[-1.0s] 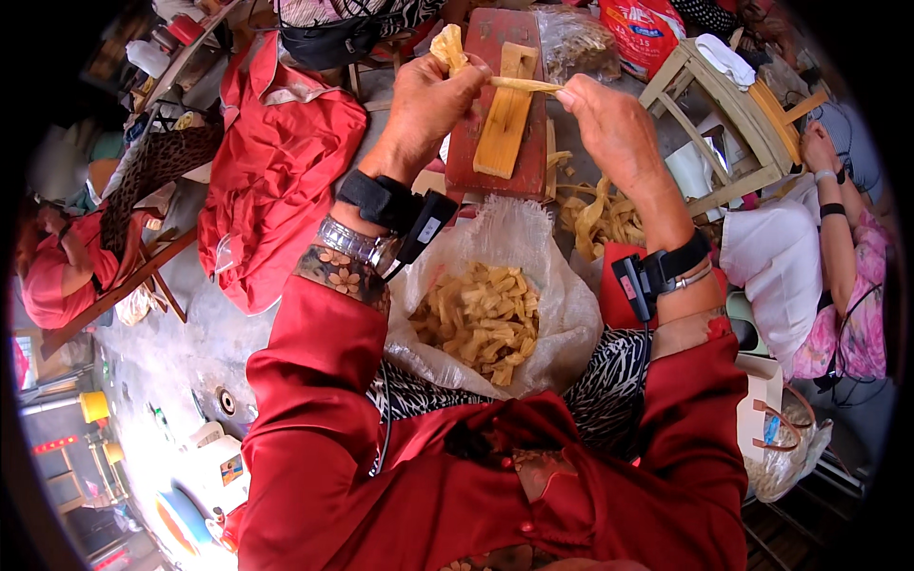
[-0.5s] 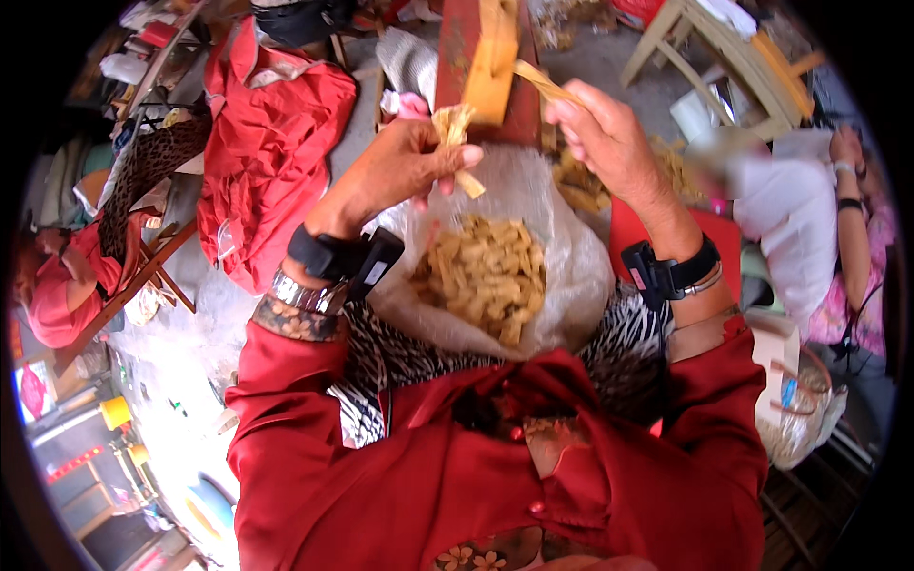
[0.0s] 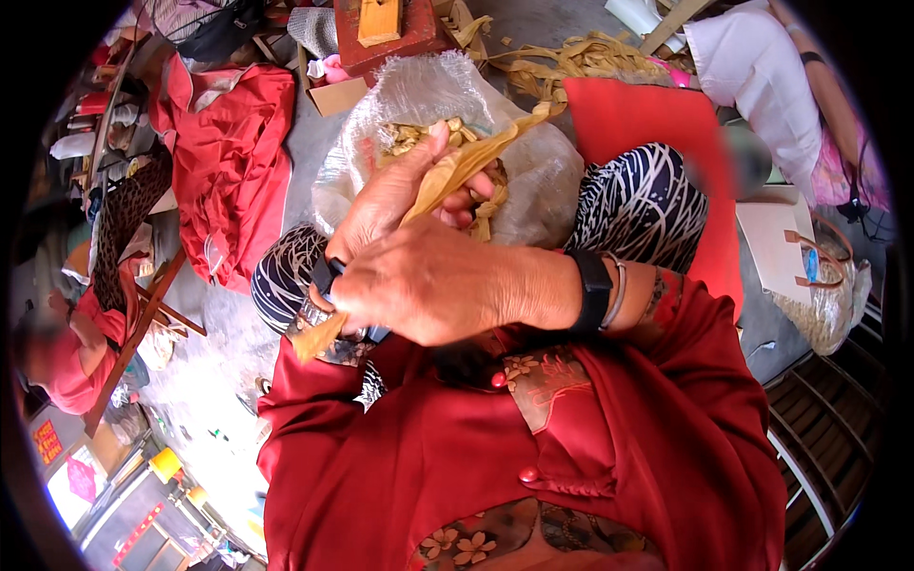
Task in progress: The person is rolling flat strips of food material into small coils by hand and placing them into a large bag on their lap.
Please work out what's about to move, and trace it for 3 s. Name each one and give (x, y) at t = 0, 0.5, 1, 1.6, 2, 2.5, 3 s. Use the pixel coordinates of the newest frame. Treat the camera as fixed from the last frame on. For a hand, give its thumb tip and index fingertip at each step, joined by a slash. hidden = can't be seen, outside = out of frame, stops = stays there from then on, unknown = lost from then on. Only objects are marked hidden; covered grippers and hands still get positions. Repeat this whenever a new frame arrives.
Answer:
long yellow tofu skin strip: (440, 178) (296, 186) (394, 241) (447, 211) (433, 220) (419, 167) (399, 150)
left hand: (453, 126)/(483, 157) (256, 213)/(277, 215) (372, 220)/(362, 201) (462, 210)/(459, 133) (411, 173)/(485, 173) (316, 135)/(425, 127) (373, 137)/(404, 129)
right hand: (363, 326)/(376, 303) (307, 444)/(312, 426) (368, 211)/(387, 206) (474, 175)/(455, 165) (493, 157)/(462, 155) (530, 173)/(540, 164) (447, 172)/(435, 154)

